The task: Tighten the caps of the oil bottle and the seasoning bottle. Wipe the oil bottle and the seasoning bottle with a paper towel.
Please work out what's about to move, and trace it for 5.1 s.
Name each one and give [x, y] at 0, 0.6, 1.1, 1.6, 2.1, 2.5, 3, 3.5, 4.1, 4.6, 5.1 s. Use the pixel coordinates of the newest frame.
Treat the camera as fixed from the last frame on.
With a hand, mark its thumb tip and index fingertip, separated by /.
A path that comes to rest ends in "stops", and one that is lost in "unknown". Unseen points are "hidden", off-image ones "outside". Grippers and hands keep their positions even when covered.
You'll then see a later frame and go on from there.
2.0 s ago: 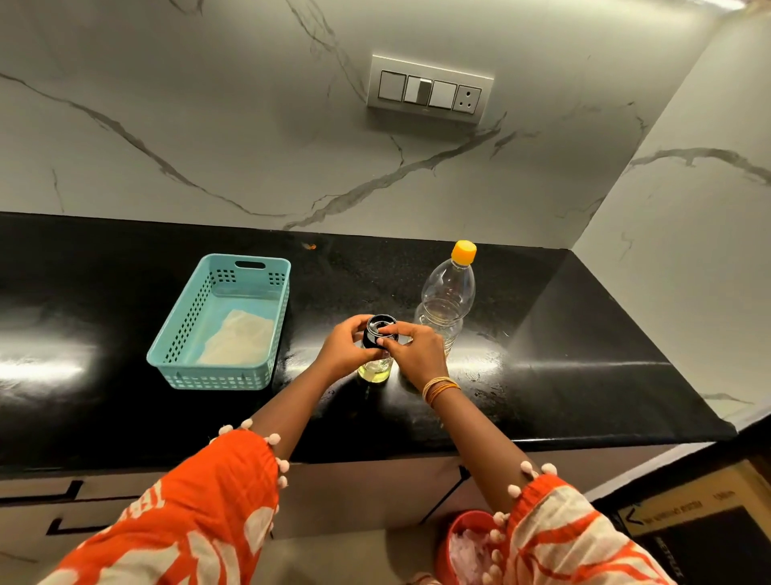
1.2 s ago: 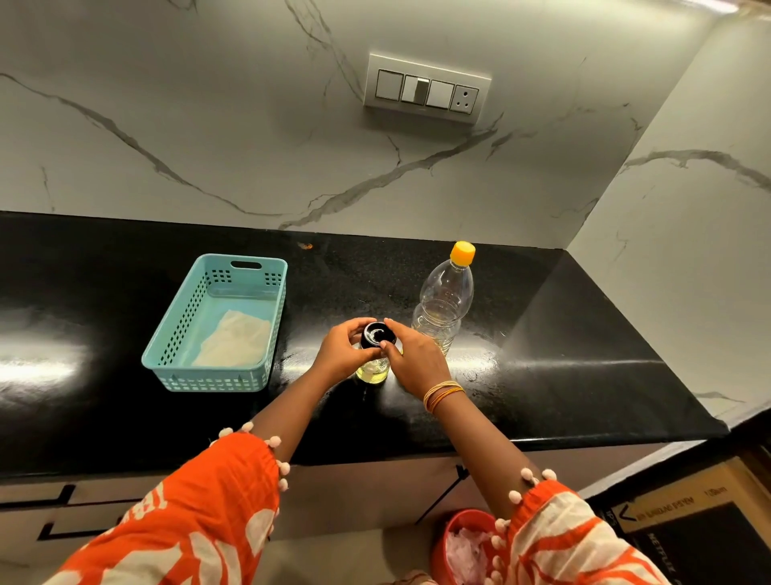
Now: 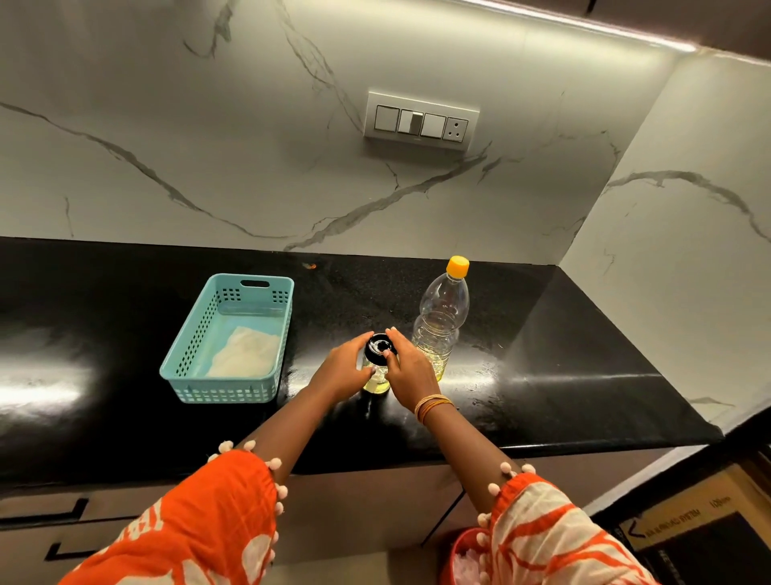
white paper towel: [245, 353] [245, 353] [245, 353] [245, 353] [240, 354] [234, 345] [260, 308] [346, 359] [474, 350] [486, 285] [464, 296]
left hand: [372, 368]/[371, 330] [355, 364]/[352, 332] [260, 349]/[250, 321] [237, 355]/[226, 331] [229, 325]/[236, 317] [230, 318]/[239, 323] [252, 300]/[251, 306] [338, 330]/[342, 343] [420, 330]/[415, 319] [462, 333]/[432, 298] [465, 337]/[441, 310]
right hand: [389, 353]/[389, 330] [385, 347]/[380, 332] [315, 330]/[307, 322] [255, 329]/[259, 317] [249, 333]/[255, 323] [246, 318]/[251, 312] [281, 298]/[269, 291] [349, 345]/[352, 344] [491, 337]/[483, 329] [490, 274]/[475, 265] [472, 273]/[447, 275]

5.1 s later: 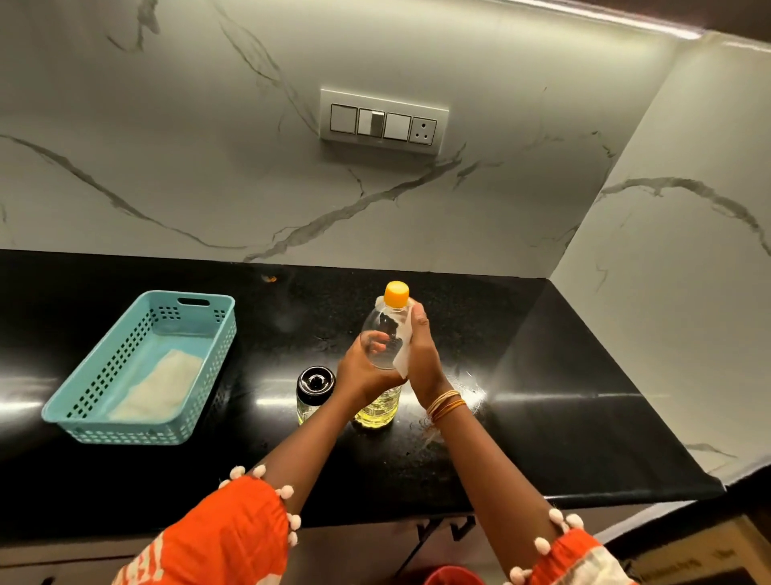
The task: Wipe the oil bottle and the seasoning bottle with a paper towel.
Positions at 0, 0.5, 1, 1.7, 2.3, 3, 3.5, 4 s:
clear oil bottle with yellow cap: [385, 355] [391, 354] [397, 339] [370, 336] [358, 357] [381, 383] [390, 364] [392, 381]
white paper towel: [401, 332] [417, 340] [403, 300] [390, 271] [379, 284] [394, 312] [418, 317] [415, 305]
left hand: [411, 376]/[389, 341] [420, 377]/[385, 342] [417, 366]/[400, 325] [396, 341]/[377, 307] [386, 364]/[366, 323] [397, 397]/[401, 366] [413, 378]/[408, 348] [414, 394]/[406, 367]
right hand: [415, 303]/[392, 301] [419, 312]/[394, 315] [421, 272]/[395, 273] [400, 278]/[381, 261] [394, 260]/[372, 258] [379, 279]/[348, 302] [429, 295]/[395, 299] [423, 258]/[382, 281]

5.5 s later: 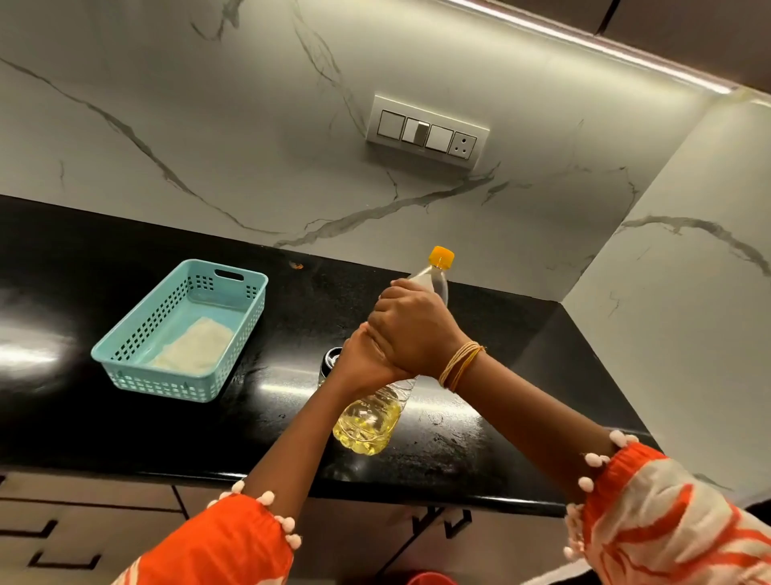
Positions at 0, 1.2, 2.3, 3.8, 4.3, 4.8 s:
clear oil bottle with yellow cap: [392, 356] [386, 330] [399, 333] [397, 321] [392, 321] [384, 300]
white paper towel: [418, 285] [413, 286] [414, 319] [410, 311] [410, 305] [394, 326]
left hand: [424, 369]/[400, 340] [412, 340]/[392, 314] [419, 357]/[386, 316] [420, 348]/[385, 306] [413, 339]/[389, 307] [395, 306]/[399, 301]
right hand: [370, 329]/[382, 330] [403, 291]/[404, 278] [421, 316]/[416, 307] [415, 313]/[421, 306] [416, 310]/[417, 307] [405, 339]/[407, 318]

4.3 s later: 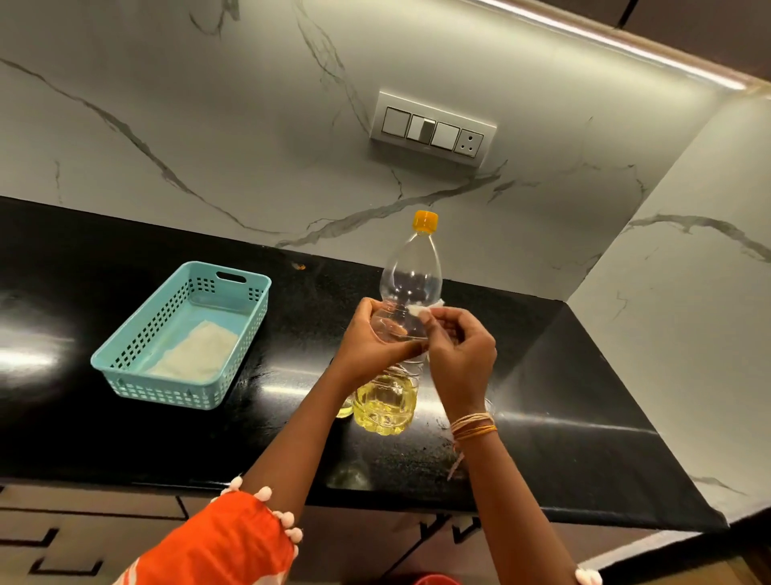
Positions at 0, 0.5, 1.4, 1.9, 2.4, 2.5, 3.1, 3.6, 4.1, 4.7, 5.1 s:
clear oil bottle with yellow cap: [402, 326] [394, 305] [389, 306] [395, 304] [398, 302] [409, 304] [401, 309] [408, 317] [409, 312] [397, 302] [398, 314]
white paper towel: [422, 310] [406, 332] [412, 316] [416, 319] [397, 375] [412, 353] [407, 379] [428, 300] [435, 340] [425, 355] [429, 321]
left hand: [425, 345]/[398, 311] [407, 311]/[409, 306] [396, 301]/[400, 303] [385, 296]/[410, 305] [411, 305]/[409, 307] [413, 308]/[418, 310] [417, 308]/[413, 309] [429, 318]/[425, 317] [421, 309]/[421, 314] [411, 305]/[407, 314] [415, 319]/[411, 305]
right hand: [428, 315]/[429, 312] [417, 346]/[419, 324] [423, 321]/[418, 306] [426, 325]/[425, 298] [414, 375]/[413, 359] [425, 358]/[425, 343] [419, 386]/[421, 370] [434, 316]/[437, 302] [441, 328]/[438, 315] [432, 349]/[430, 332] [431, 320]/[436, 303]

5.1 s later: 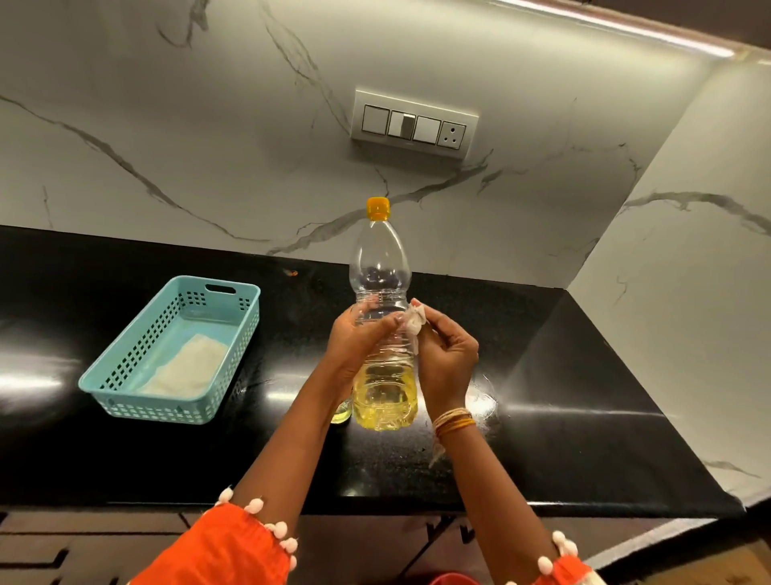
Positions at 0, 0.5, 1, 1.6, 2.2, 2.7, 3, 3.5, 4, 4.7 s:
clear oil bottle with yellow cap: [382, 316] [377, 310] [375, 301] [374, 294] [392, 290] [405, 296] [408, 292] [397, 291] [409, 318] [416, 348]
white paper towel: [413, 321] [416, 334] [393, 381] [416, 373] [399, 411] [423, 417] [434, 411] [401, 410] [438, 404] [428, 418]
left hand: [398, 321]/[396, 305] [391, 314]/[396, 310] [397, 310]/[393, 295] [403, 310]/[375, 285] [422, 314]/[398, 285] [433, 330]/[405, 291] [431, 324]/[409, 288] [421, 318]/[400, 286] [433, 350]/[406, 309] [434, 381]/[409, 337]
right hand: [415, 320]/[420, 302] [413, 335]/[397, 332] [398, 368]/[365, 362] [416, 378]/[414, 360] [400, 381]/[368, 376] [413, 408]/[402, 406] [421, 387]/[413, 385] [411, 403]/[408, 401] [440, 397]/[442, 393] [424, 405]/[428, 405]

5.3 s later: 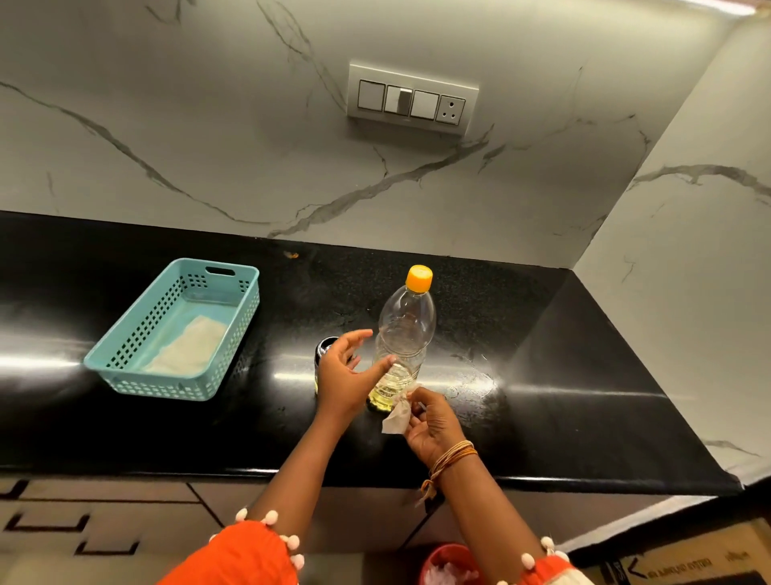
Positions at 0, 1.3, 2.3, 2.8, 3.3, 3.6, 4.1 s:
small glass seasoning bottle with black cap: [326, 364] [319, 361] [305, 325] [300, 315] [300, 310] [298, 314] [293, 303]
white paper towel: [399, 415] [352, 386] [326, 312] [322, 345] [328, 305] [325, 316] [316, 331]
left hand: [391, 361]/[372, 338] [351, 354]/[337, 349] [295, 286]/[345, 308] [289, 281]/[336, 302] [313, 282]/[345, 301] [317, 286]/[341, 301] [294, 278]/[334, 300]
right hand: [401, 399]/[400, 393] [352, 375]/[355, 366] [340, 316]/[328, 306] [340, 348]/[326, 327] [342, 319]/[331, 295] [343, 324]/[335, 305] [332, 346]/[323, 323]

